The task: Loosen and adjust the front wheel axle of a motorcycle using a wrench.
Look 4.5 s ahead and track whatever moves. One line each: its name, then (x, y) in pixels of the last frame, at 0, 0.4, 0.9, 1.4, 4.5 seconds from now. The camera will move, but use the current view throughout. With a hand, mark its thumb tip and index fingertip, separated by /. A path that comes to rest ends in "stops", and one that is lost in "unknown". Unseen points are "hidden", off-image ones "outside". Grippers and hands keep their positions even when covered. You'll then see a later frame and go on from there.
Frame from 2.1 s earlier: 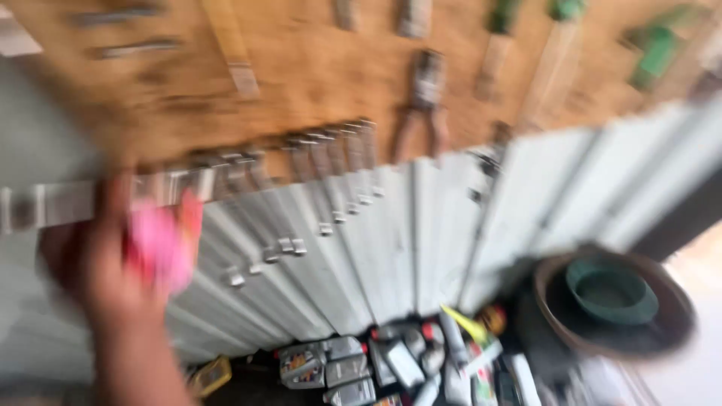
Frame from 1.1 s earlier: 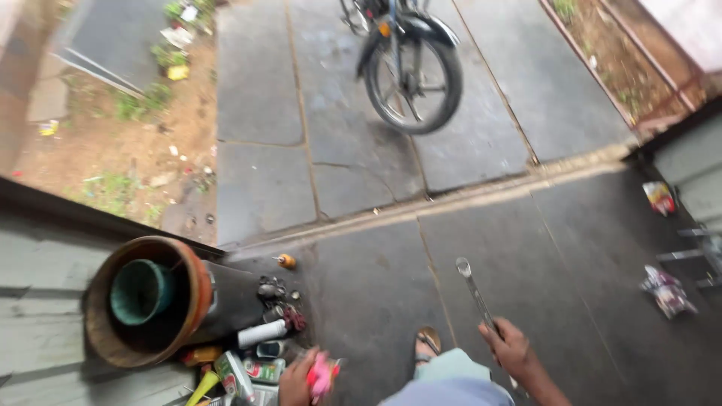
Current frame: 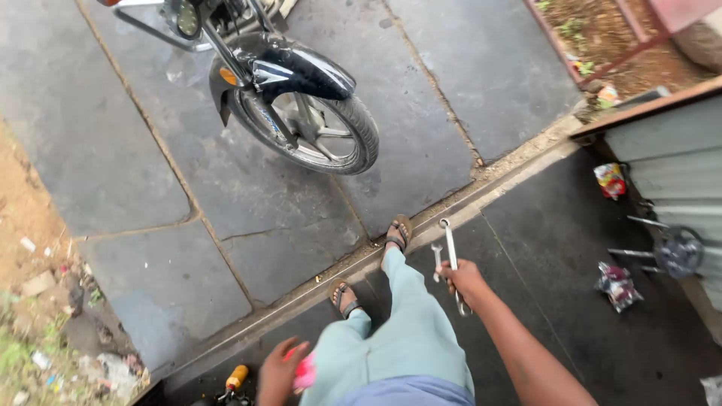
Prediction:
long ring spanner: (453, 265) (441, 202) (401, 239) (317, 262) (279, 184)
small open-ended spanner: (438, 263) (431, 198) (395, 229) (313, 253) (256, 262)
small pink and red bundle: (302, 368) (266, 284) (226, 192) (173, 142) hidden
right hand: (436, 272)/(440, 269) (428, 223)/(433, 223) (387, 255)/(392, 256) (306, 257)/(309, 260) (160, 150)/(171, 140)

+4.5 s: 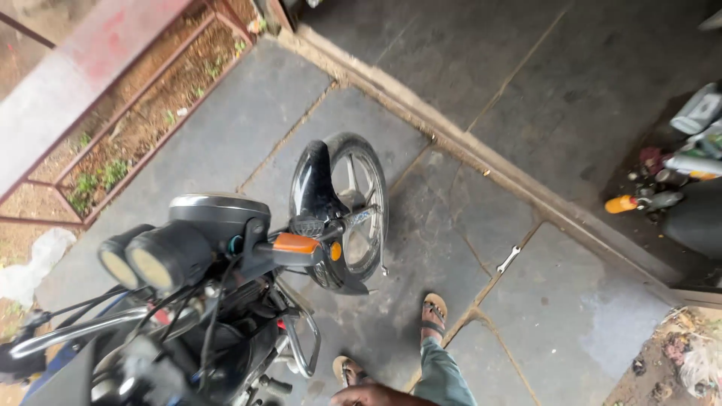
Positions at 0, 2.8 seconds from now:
black motorcycle: (265, 254) (230, 199)
right hand: outside/(341, 397) (353, 257)/(372, 222)

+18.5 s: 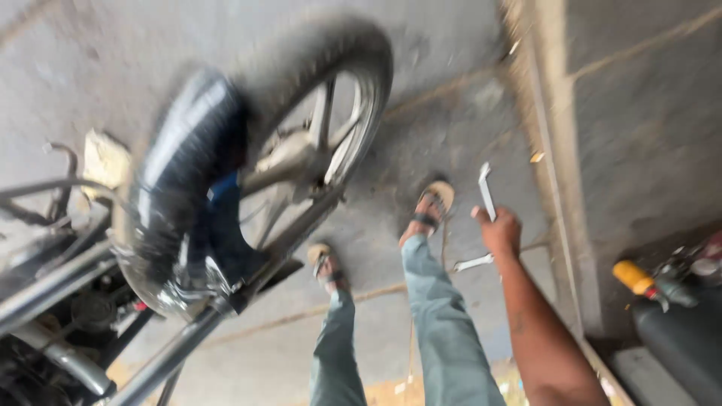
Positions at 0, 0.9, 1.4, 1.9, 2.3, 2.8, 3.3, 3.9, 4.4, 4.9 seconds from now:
long ring spanner: (489, 203) outside outside outside outside (563, 217) (495, 201) (478, 217) (469, 205) (469, 139)
small pink and red bundle: hidden hidden hidden outside outside (666, 189) (549, 168) (518, 160) (511, 147) (526, 101)
black motorcycle: (197, 203) (197, 203) (197, 203) (197, 203) (197, 203) (372, 54) (462, 66) (486, 65) (458, 65) (450, 64)
right hand: (476, 207)/(490, 215) outside outside outside outside outside outside outside outside outside

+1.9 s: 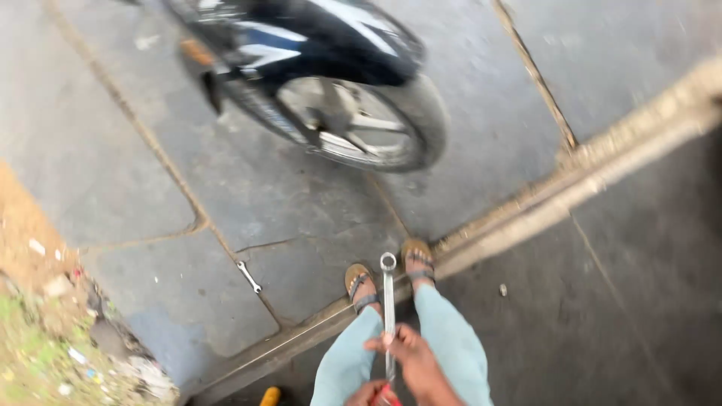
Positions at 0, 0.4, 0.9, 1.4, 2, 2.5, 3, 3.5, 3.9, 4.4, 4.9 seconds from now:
long ring spanner: (389, 318) (325, 293) (292, 229) (287, 191) (273, 187) (279, 178) (319, 161) (321, 163) (329, 165) (315, 165) (319, 154)
small pink and red bundle: (387, 396) (360, 339) (325, 266) (319, 213) (317, 195) (323, 189) (350, 185) (351, 186) (361, 187) (346, 187) (355, 177)
black motorcycle: (316, 62) (316, 62) (342, 73) (343, 106) (345, 117) (343, 106) (342, 105) (343, 98) (344, 96) (343, 92) (337, 102)
left hand: (380, 387)/(379, 374) (359, 335)/(357, 322) (320, 250)/(317, 242) (308, 205)/(312, 204) (302, 190)/(302, 184) (306, 185)/(306, 178) (329, 178)/(318, 168) (332, 176)/(323, 167) (341, 179)/(336, 174) (329, 178)/(325, 171) (337, 169)/(324, 162)
right hand: (387, 333)/(382, 337) (402, 248)/(396, 245) (455, 151)/(466, 120) (409, 209)/(445, 177) (405, 220)/(435, 195) (406, 214)/(439, 188) (408, 213)/(440, 185) (415, 206)/(448, 177) (420, 204)/(454, 168) (419, 201)/(451, 172) (410, 209)/(441, 179)

